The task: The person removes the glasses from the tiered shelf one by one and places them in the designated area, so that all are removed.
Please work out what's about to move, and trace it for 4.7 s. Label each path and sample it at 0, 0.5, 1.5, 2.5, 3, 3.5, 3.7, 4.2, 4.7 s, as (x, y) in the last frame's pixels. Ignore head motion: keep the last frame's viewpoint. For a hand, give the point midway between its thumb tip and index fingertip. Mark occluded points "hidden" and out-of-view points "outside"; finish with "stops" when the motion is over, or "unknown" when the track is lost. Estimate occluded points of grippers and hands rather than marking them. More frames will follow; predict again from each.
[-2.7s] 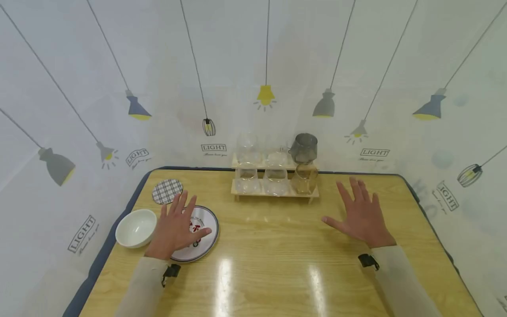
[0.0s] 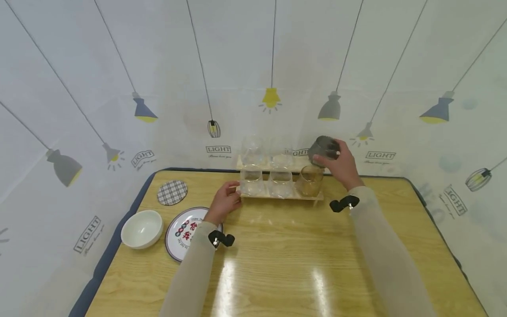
dark gray glass: (322, 151) (348, 166) (347, 196) stops
clear faceted glass: (281, 153) (281, 153) (281, 153) (281, 153) (281, 153) (281, 153) (281, 151) (284, 148) (308, 149)
right hand: (322, 148) (345, 162) (345, 191) (333, 170) (302, 151) (282, 148) (279, 147) (282, 145) (307, 146)

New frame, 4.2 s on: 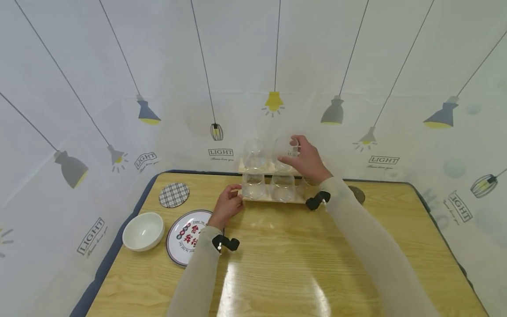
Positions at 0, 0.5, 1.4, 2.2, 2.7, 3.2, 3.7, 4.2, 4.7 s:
clear faceted glass: (286, 151) (311, 152) (383, 182) (386, 205) stops
right hand: (284, 148) (309, 150) (380, 177) (384, 198) (382, 198) (386, 196) (384, 183) (354, 170) (312, 157)

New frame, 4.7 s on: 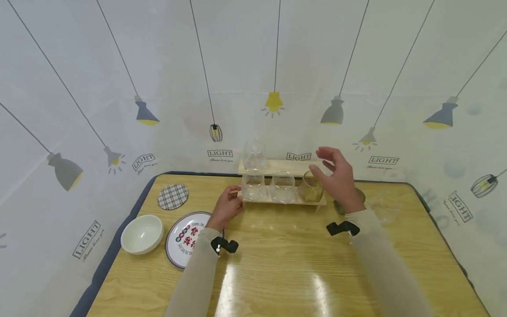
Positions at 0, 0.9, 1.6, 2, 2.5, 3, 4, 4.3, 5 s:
clear glass tumbler: (254, 156) (254, 155) (255, 153) (267, 146) (302, 162) (359, 178) (423, 190) (421, 204) (421, 209)
right hand: (313, 158) (257, 147) (255, 149) (266, 143) (300, 158) (358, 174) (419, 183) (418, 197) (419, 204)

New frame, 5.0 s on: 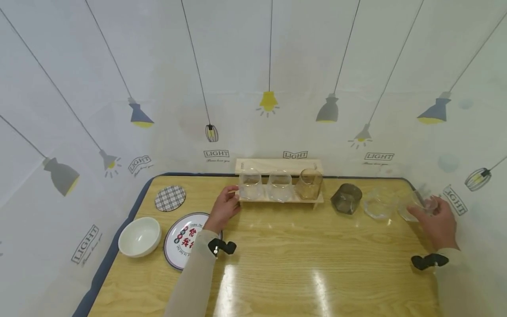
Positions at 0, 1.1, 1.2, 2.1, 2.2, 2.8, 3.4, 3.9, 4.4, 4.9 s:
amber glass: (308, 184) (308, 184) (308, 184) (308, 184) (308, 185) (311, 186) (317, 202) (338, 223) (352, 231) (355, 228)
right hand: (414, 199) (397, 189) (385, 188) (313, 181) (311, 181) (307, 181) (312, 194) (329, 215) (345, 220) (350, 220)

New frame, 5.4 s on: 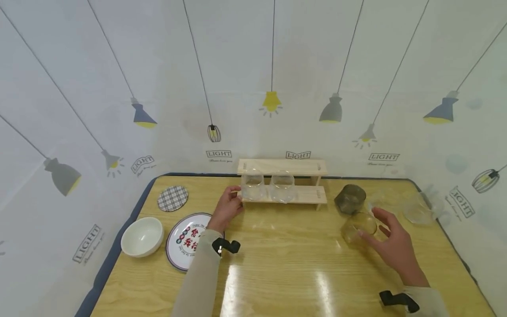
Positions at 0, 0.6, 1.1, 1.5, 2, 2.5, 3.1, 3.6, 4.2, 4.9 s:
clear gold-rimmed glass: (282, 187) (282, 187) (282, 187) (282, 187) (282, 186) (283, 186) (297, 203) (344, 212) (403, 214) (402, 233)
right hand: (361, 216) (346, 202) (319, 190) (296, 185) (283, 182) (281, 183) (295, 198) (340, 207) (396, 207) (401, 224)

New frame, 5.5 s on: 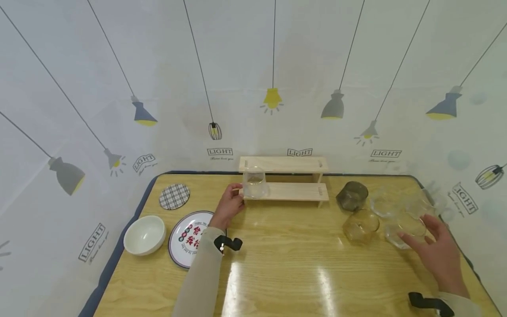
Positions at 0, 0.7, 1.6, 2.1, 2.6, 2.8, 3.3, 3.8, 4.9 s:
clear gold-rimmed glass: (254, 182) (254, 182) (254, 182) (254, 182) (254, 181) (255, 183) (271, 204) (316, 233) (454, 215)
right hand: (404, 219) (383, 195) (287, 183) (261, 177) (255, 179) (255, 180) (269, 201) (312, 227) (450, 209)

